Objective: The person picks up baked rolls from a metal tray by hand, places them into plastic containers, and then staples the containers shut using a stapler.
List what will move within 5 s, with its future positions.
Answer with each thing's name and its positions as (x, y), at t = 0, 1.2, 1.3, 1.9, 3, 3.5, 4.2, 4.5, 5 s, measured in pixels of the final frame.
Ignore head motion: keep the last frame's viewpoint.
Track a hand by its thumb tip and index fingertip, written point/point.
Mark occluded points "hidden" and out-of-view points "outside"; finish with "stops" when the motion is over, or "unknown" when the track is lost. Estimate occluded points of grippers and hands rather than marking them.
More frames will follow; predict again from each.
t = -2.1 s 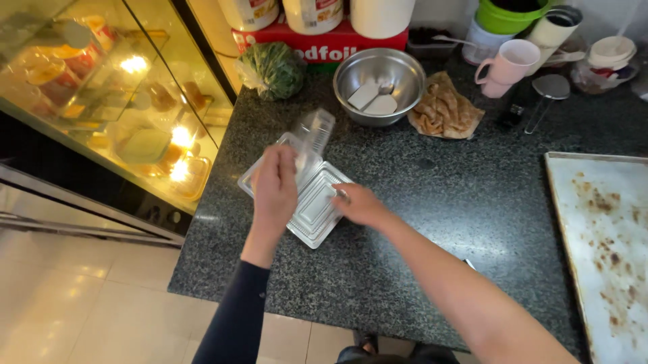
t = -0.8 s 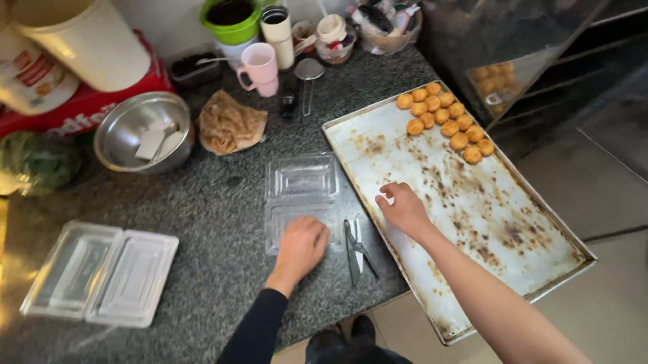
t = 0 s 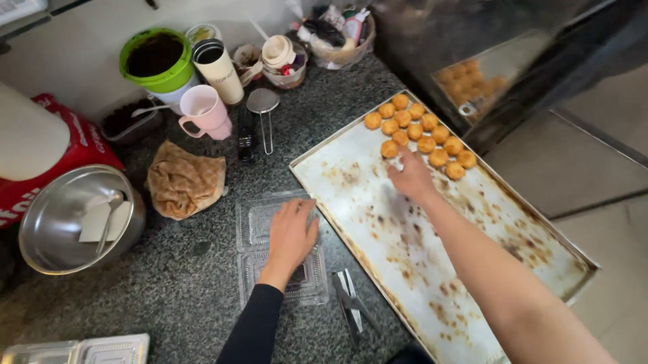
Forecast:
golden baked roll: (390, 150) (279, 223) (273, 233) (268, 246) stops
golden baked roll: (438, 158) (438, 158) (438, 158) (438, 158) (442, 178) (319, 202) (294, 239) stops
golden baked roll: (401, 138) (401, 138) (401, 138) (401, 138) (401, 138) (401, 138) (401, 138) (401, 138) (419, 138)
left hand: (317, 221)/(314, 202) (254, 236)/(248, 236) (254, 240)/(252, 241) (244, 232)/(240, 229) (349, 204)/(347, 196) (269, 214)/(266, 208) (274, 220)/(273, 213) (325, 183)/(323, 176) (331, 169)/(329, 164)
right hand: (389, 168)/(398, 146) (279, 230)/(281, 213) (271, 241)/(277, 222) (295, 221)/(295, 211) (446, 181)/(453, 171) (316, 209)/(318, 194) (306, 221)/(308, 207) (401, 157)/(406, 144) (418, 144)/(424, 128)

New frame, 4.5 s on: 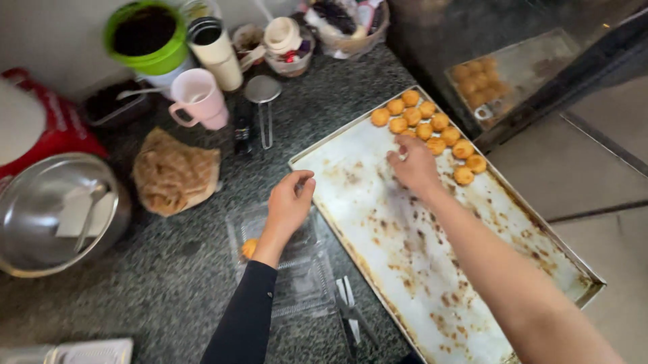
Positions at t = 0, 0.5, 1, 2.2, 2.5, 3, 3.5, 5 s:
golden baked roll: (407, 135) (409, 135) (303, 203) (301, 233) stops
golden baked roll: (381, 116) (381, 116) (381, 116) (381, 116) (376, 107) (318, 145) (250, 217) (252, 225)
golden baked roll: (398, 124) (398, 124) (398, 124) (398, 124) (398, 124) (398, 124) (398, 124) (389, 112)
left hand: (313, 181)/(311, 174) (319, 167)/(317, 161) (267, 209)/(264, 199) (321, 153)/(318, 143) (312, 151)/(309, 141) (258, 174)/(252, 164) (236, 214)/(228, 204) (301, 151)/(298, 142)
right hand: (390, 155)/(396, 141) (407, 140)/(414, 124) (301, 210)/(298, 192) (384, 113)/(387, 97) (372, 114)/(379, 97) (315, 151)/(322, 134) (247, 223)/(254, 209) (388, 118)/(388, 98)

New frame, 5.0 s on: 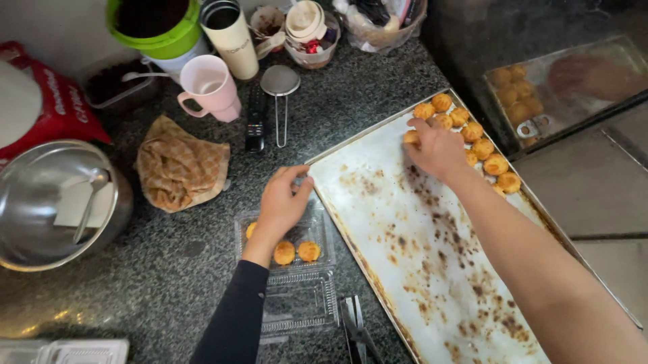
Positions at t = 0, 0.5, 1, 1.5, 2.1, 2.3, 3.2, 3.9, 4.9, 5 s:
golden baked roll: (412, 139) (279, 230) (271, 257) (264, 256) (271, 264) stops
golden baked roll: (497, 190) (497, 190) (497, 190) (497, 190) (497, 190) (497, 190) (485, 204) (455, 214) (311, 252) (311, 251)
golden baked roll: (442, 121) (442, 121) (442, 121) (442, 121) (442, 121) (442, 121) (442, 121) (423, 178) (289, 260) (289, 259)
left hand: (310, 180)/(307, 169) (237, 228)/(230, 218) (231, 249)/(226, 238) (233, 249)/(229, 238) (259, 259)/(255, 248) (271, 253)/(266, 242) (432, 138)/(439, 114) (424, 186)/(428, 170) (283, 292)/(280, 260) (282, 289)/(279, 258)
right hand: (410, 146)/(412, 123) (265, 240)/(284, 225) (260, 270)/(278, 252) (266, 265)/(271, 248) (307, 239)/(308, 231) (336, 235)/(338, 227) (502, 219)/(496, 191) (477, 220)/(473, 203) (307, 278)/(301, 255) (306, 279)/(300, 254)

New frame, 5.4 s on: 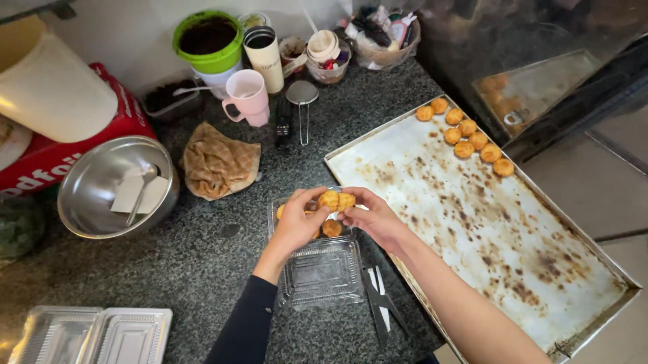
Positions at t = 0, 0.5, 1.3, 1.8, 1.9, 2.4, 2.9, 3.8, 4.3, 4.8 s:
clear plastic clamshell container: (319, 250) (319, 250) (319, 250) (319, 250) (319, 250) (314, 262) (295, 267) (296, 316) outside outside
black plier stapler: (379, 300) (379, 300) (379, 300) (379, 300) (379, 300) (379, 300) (376, 272) (417, 344) outside outside
golden baked roll: (315, 232) (315, 232) (315, 232) (315, 232) (315, 232) (315, 232) (304, 244) hidden hidden hidden
golden baked roll: (332, 227) (332, 227) (332, 227) (332, 227) (332, 227) (332, 227) (323, 257) hidden hidden hidden
golden baked roll: (281, 212) (281, 212) (281, 212) (281, 212) (281, 212) (281, 212) (296, 220) hidden hidden hidden
golden baked roll: (311, 219) (311, 219) (311, 219) (311, 219) (311, 219) (311, 219) (311, 233) hidden hidden hidden
golden baked roll: (346, 201) (347, 193) (350, 197) (341, 216) (341, 216) (341, 216) (338, 243) hidden hidden hidden
golden baked roll: (329, 200) (332, 194) (338, 198) (327, 218) (327, 218) (327, 218) (325, 237) hidden hidden hidden
left hand: (327, 209)/(325, 190) (328, 204)/(328, 182) (331, 203)/(334, 185) (285, 232)/(288, 225) (288, 238)/(290, 234) (341, 321)/(341, 313) (279, 327)/(282, 314) (299, 331)/(285, 296) outside/(367, 362) outside/(366, 358)
right hand: (348, 211)/(342, 193) (348, 208)/(342, 184) (357, 200)/(351, 185) (353, 219)/(349, 202) (354, 219)/(353, 204) (382, 249)/(382, 244) (364, 310)/(386, 278) (440, 348)/(402, 343) outside outside

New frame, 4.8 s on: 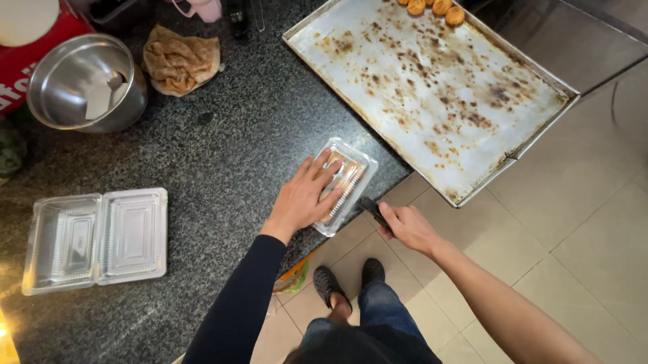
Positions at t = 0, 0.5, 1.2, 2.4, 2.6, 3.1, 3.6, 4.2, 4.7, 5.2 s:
clear plastic clamshell container: (339, 186) (341, 182) (336, 181) (318, 157) (315, 156) (314, 154) (315, 154) (299, 193) (293, 209) (292, 213)
black plier stapler: (376, 213) (369, 210) (360, 205) (370, 200) (362, 200) (349, 196) (347, 198) (378, 176) (377, 201) (355, 215)
golden baked roll: hidden hidden hidden (288, 154) (284, 153) (285, 152) (284, 154) (313, 173) hidden hidden
golden baked roll: hidden hidden hidden (304, 167) (302, 166) (303, 165) (302, 167) (292, 181) hidden hidden
golden baked roll: hidden hidden hidden (325, 181) (322, 179) (323, 177) (323, 178) (273, 190) (275, 197) (277, 195)
golden baked roll: hidden hidden hidden (302, 138) (298, 136) (297, 135) (298, 137) (323, 191) (321, 220) (314, 232)
golden baked roll: hidden hidden hidden (316, 147) (313, 146) hidden hidden (305, 199) (302, 222) hidden
golden baked roll: hidden hidden hidden (340, 167) (337, 165) (337, 163) (338, 164) (273, 210) (267, 217) (262, 215)
golden baked roll: hidden hidden hidden (327, 159) (326, 159) (325, 157) (326, 160) (287, 204) (281, 210) (276, 217)
left hand: (341, 190)/(337, 161) (339, 189)/(336, 159) (335, 188)/(332, 159) (330, 195)/(335, 203) (327, 194)/(331, 202) (330, 192)/(335, 199) (330, 194)/(333, 202) (263, 182)/(253, 170) (332, 180)/(331, 185) (337, 199)/(336, 202)
right hand: (383, 205)/(388, 233) (376, 201)/(382, 227) (366, 201)/(381, 226) (373, 188)/(381, 220) (365, 191)/(377, 220) (354, 191)/(368, 219) (354, 193)/(367, 215) (386, 161)/(380, 191) (385, 192)/(394, 223) (361, 211)/(374, 230)

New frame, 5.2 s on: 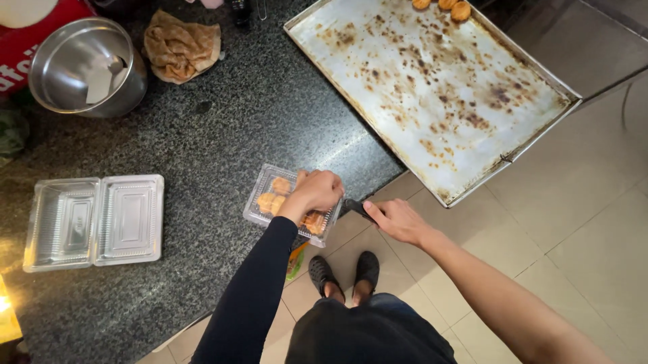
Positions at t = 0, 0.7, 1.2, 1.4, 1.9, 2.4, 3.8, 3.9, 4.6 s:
clear plastic clamshell container: (294, 204) (293, 202) (294, 201) (290, 201) (263, 180) (246, 186) outside outside hidden
black plier stapler: (357, 208) (353, 207) (352, 208) (352, 205) (326, 144) (323, 154) hidden hidden hidden
left hand: (341, 191)/(340, 195) (341, 190)/(340, 194) (344, 190)/(343, 193) (339, 188)/(335, 191) (249, 164)/(239, 168) (228, 192)/(222, 199) outside outside unknown
right hand: (365, 205)/(376, 225) (360, 204)/(380, 222) (360, 207)/(383, 228) (361, 205)/(374, 223) (321, 152)/(337, 139) (266, 180)/(275, 168) outside outside unknown

